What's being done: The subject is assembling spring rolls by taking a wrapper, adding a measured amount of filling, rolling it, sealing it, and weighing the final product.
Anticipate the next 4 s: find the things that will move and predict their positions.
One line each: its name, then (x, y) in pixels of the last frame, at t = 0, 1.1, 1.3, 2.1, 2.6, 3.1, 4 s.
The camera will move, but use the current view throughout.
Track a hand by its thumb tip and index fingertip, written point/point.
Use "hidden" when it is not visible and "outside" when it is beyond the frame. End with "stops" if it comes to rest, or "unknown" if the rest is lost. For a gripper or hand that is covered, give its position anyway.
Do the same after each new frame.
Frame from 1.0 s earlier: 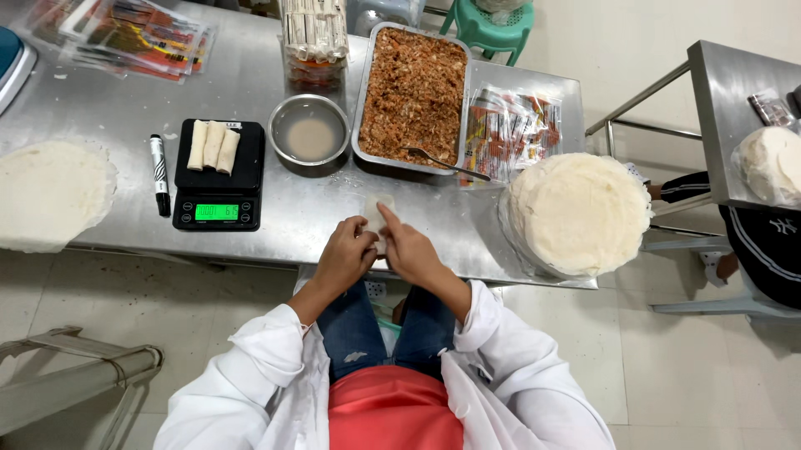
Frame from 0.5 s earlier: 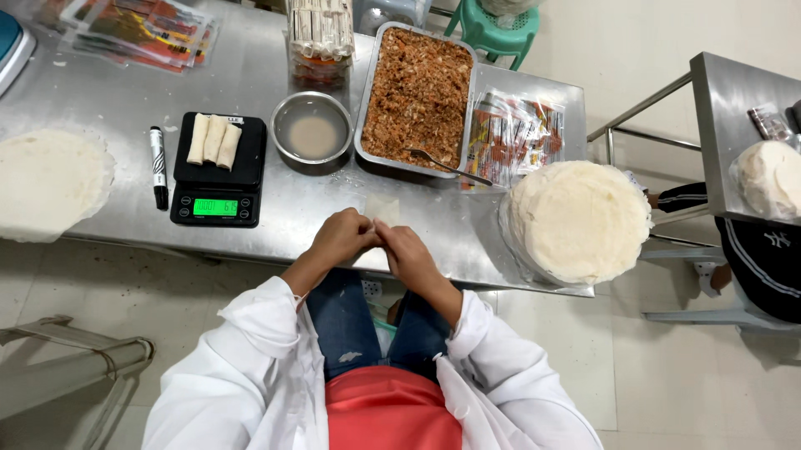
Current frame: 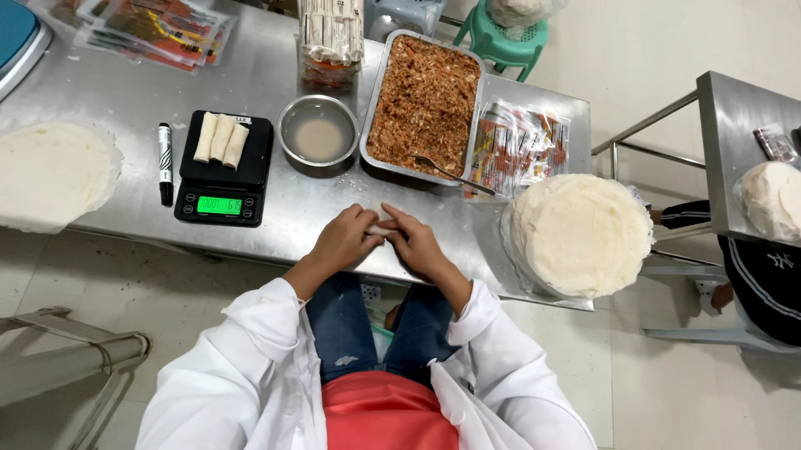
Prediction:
spring roll in a thin white wrapper: (379, 226) (359, 240) (355, 242) (360, 241) (361, 241) (258, 148) (249, 141)
left hand: (382, 239)/(375, 221) (351, 240)/(351, 233) (348, 240)/(353, 233) (365, 273)/(359, 225) (354, 243)/(354, 231) (261, 168)/(246, 152) (272, 143)/(180, 99)
right hand: (387, 234)/(381, 203) (344, 211)/(340, 167) (337, 174)/(331, 151) (371, 224)/(359, 214) (364, 252)/(367, 217) (440, 230)/(457, 202) (409, 282)/(424, 246)

